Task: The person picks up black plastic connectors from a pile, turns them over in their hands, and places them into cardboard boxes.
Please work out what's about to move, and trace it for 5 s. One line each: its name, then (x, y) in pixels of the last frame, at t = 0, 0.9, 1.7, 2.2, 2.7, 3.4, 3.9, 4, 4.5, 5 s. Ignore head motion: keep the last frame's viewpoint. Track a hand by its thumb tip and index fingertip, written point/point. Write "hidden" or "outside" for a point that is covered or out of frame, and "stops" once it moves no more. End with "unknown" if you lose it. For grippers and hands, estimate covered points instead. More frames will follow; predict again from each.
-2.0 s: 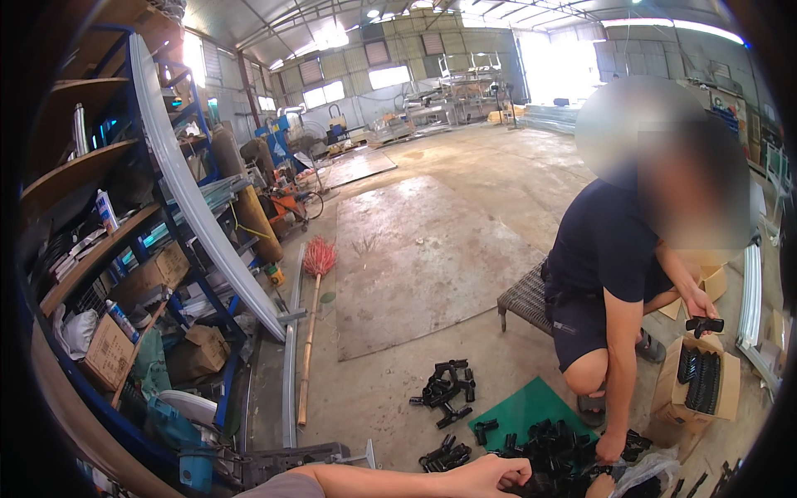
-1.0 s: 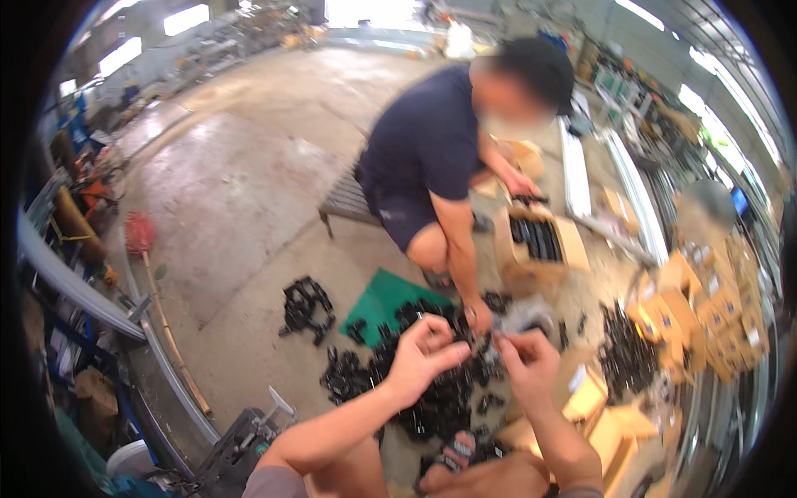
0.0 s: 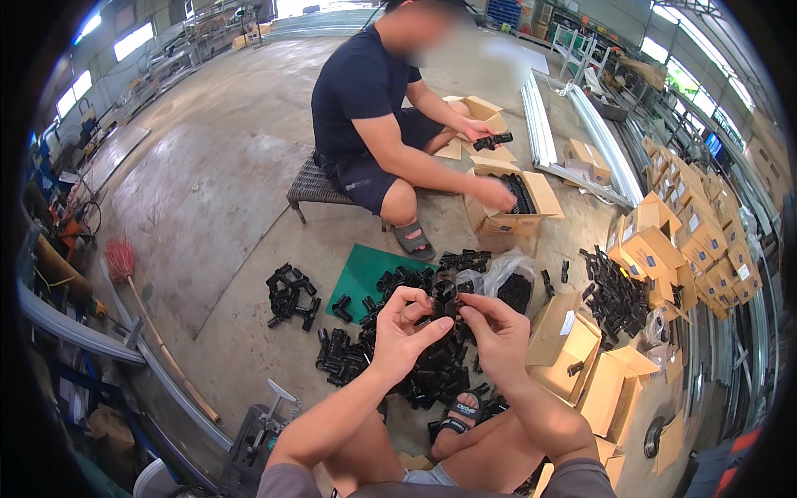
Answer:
right hand: (462, 311)/(461, 296) (463, 314)/(462, 299) (465, 314)/(464, 301) (462, 314)/(462, 303) (459, 323)/(463, 317) (462, 326)/(464, 318) (459, 328)/(463, 317) (459, 327)/(463, 316) (466, 322)/(466, 328) (460, 326)/(461, 311)

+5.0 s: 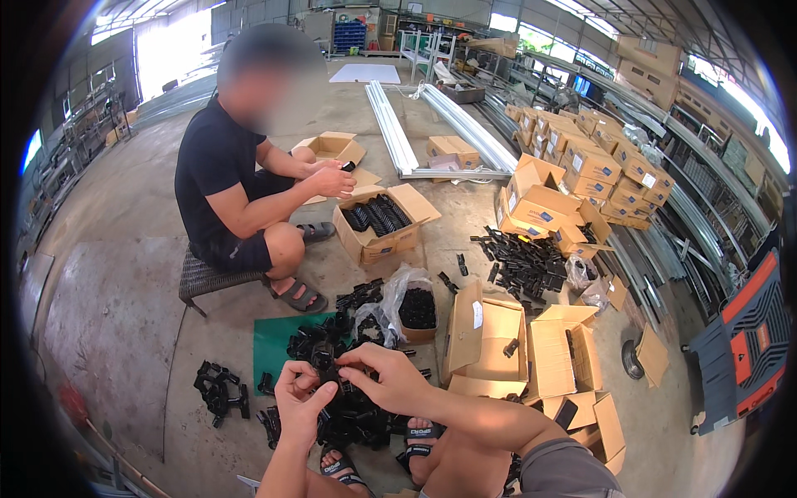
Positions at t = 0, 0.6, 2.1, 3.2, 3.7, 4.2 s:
black T-shaped connector: (324, 361) (326, 361) (467, 385) hidden hidden hidden
left hand: (334, 387)/(311, 374) (337, 387)/(314, 374) (309, 394)/(298, 365) (315, 469)/(299, 468) (319, 471)/(302, 470) (311, 485)/(294, 485)
right hand: (344, 375)/(341, 360) (347, 367)/(345, 357) (454, 359)/(465, 362) (566, 452)/(563, 454) (541, 440)/(566, 426) (541, 444)/(563, 428)

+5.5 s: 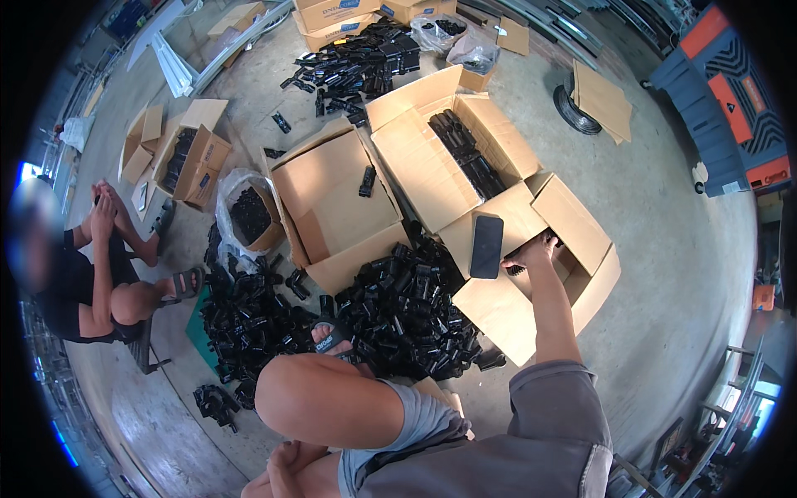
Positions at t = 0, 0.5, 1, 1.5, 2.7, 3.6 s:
stack of black connector halves: (530, 254) (529, 259) (533, 262) (557, 288) (322, 222) (325, 224)
black connector half: (367, 182) (367, 182) (367, 182) (367, 182) (367, 182) (385, 191)
left hand: (292, 432)/(287, 438) (292, 437)/(287, 443) (294, 446)/(289, 451) (299, 448)/(294, 453) (248, 480)/(243, 470) (239, 479)/(233, 471)
right hand: (505, 271)/(529, 235) (504, 268)/(534, 240) (504, 267)/(539, 247) (571, 269)/(564, 273) (340, 238)/(339, 196) (384, 178)/(392, 161)

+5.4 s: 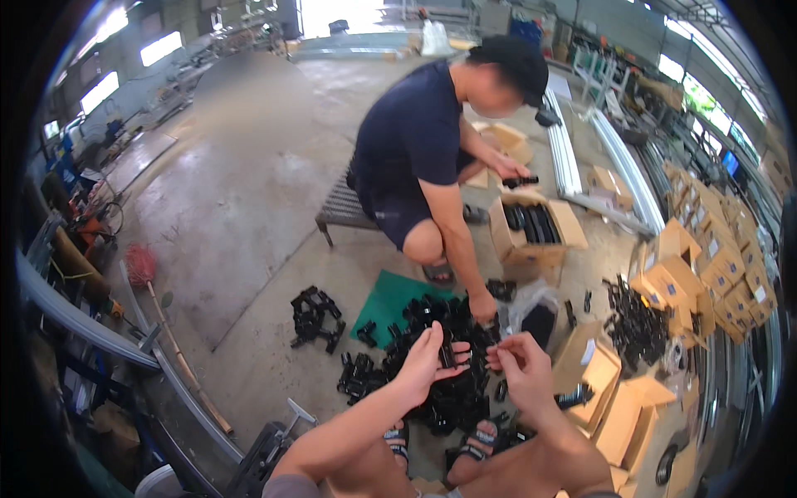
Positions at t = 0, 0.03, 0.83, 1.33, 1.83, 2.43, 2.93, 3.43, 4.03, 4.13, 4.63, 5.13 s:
black connector half: (446, 347) (439, 351) (445, 323) (441, 321) (470, 320) (496, 339) (499, 340) (495, 343) (484, 338) (481, 335) (478, 330) (479, 323)
black connector half: hidden hidden (486, 321) (484, 319) (486, 318) (506, 337) (508, 338) (502, 341) (491, 338) (488, 335) (483, 333) (481, 328)
left hand: (433, 322)/(448, 334) (429, 323)/(445, 337) (444, 335)/(437, 316) (446, 335)/(436, 318) (480, 328)/(467, 311) (499, 363)/(500, 318) (498, 363)/(502, 319) (494, 367)/(499, 323) (485, 350)/(481, 316) (479, 343)/(474, 312) (478, 336)/(470, 307) (481, 338)/(469, 304)
right hand: (499, 348)/(495, 345) (494, 349)/(490, 346) (490, 333)/(495, 332) (487, 327)/(493, 324) (496, 340)/(495, 322) (505, 339)/(520, 317) (505, 358)/(517, 318) (501, 362)/(509, 322) (501, 362)/(511, 330) (494, 370)/(504, 339) (483, 362)/(494, 333) (487, 359)/(490, 334)

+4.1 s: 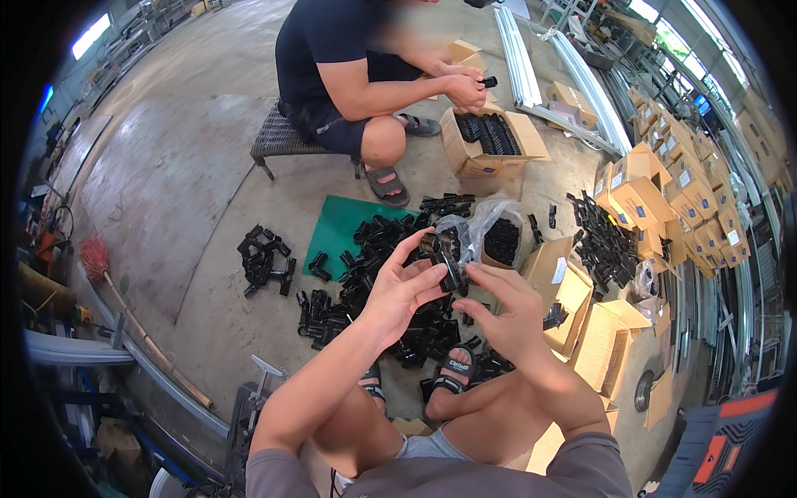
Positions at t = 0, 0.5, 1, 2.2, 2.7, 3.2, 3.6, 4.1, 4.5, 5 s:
black connector half: (443, 261) (439, 258) (438, 252) (409, 241) (419, 240) (443, 274) (436, 287) (432, 282) (405, 285) (385, 258)
black connector half: (451, 259) (445, 257) (442, 251) (412, 240) (422, 238) hidden hidden hidden hidden hidden
left hand: (442, 269)/(433, 231) (440, 261)/(428, 226) (444, 264)/(426, 223) (413, 240)/(390, 223) (427, 253)/(408, 215) (442, 307)/(440, 244) (437, 310)/(427, 275) (433, 306)/(422, 273) (418, 296)/(401, 272) (393, 276)/(374, 260)
right hand: (462, 302)/(472, 264) (449, 291)/(458, 257) (453, 288)/(454, 258) (499, 257)/(499, 254) (495, 232)/(495, 228) (453, 289)/(445, 281) (445, 298)/(439, 294) (440, 294)/(437, 289) (478, 242)/(478, 235) (459, 246)/(460, 246)

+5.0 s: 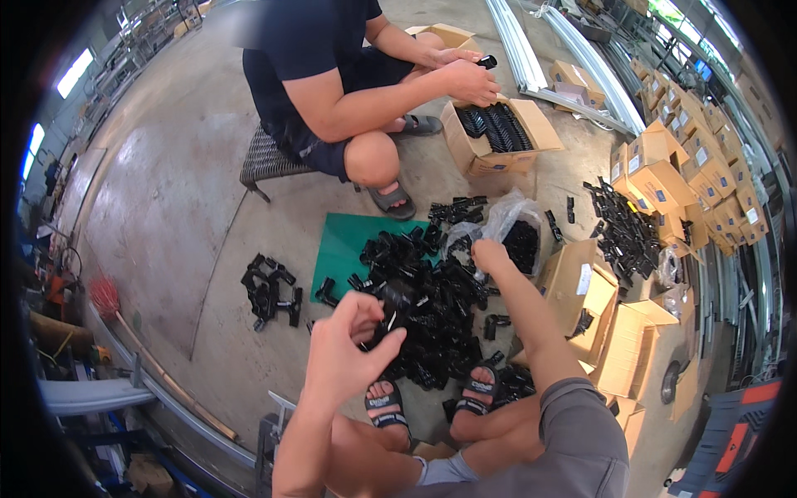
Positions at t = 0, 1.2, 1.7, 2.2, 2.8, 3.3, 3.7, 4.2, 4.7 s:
black connector half: (391, 311) (425, 294) (447, 324) (469, 316) (472, 322) (482, 323) stops
black connector half: hidden (429, 293) (454, 322) (474, 315) (477, 321) (487, 322) stops
small black bolt: hidden (454, 275) (489, 319) (490, 321) (490, 325) hidden hidden hidden hidden
left hand: (401, 333)/(378, 314) (431, 321)/(408, 304) (450, 344)/(434, 325) (475, 350)/(450, 328) (475, 351)/(452, 329) (480, 363)/(460, 337) stops
right hand: (476, 256)/(477, 255) (468, 279)/(464, 268) (503, 332)/(501, 314) (499, 335)/(499, 314) (497, 333)/(496, 319) (504, 329)/(506, 336) (497, 343)/(501, 344) (499, 345)/(504, 336) (500, 337)/(497, 338)

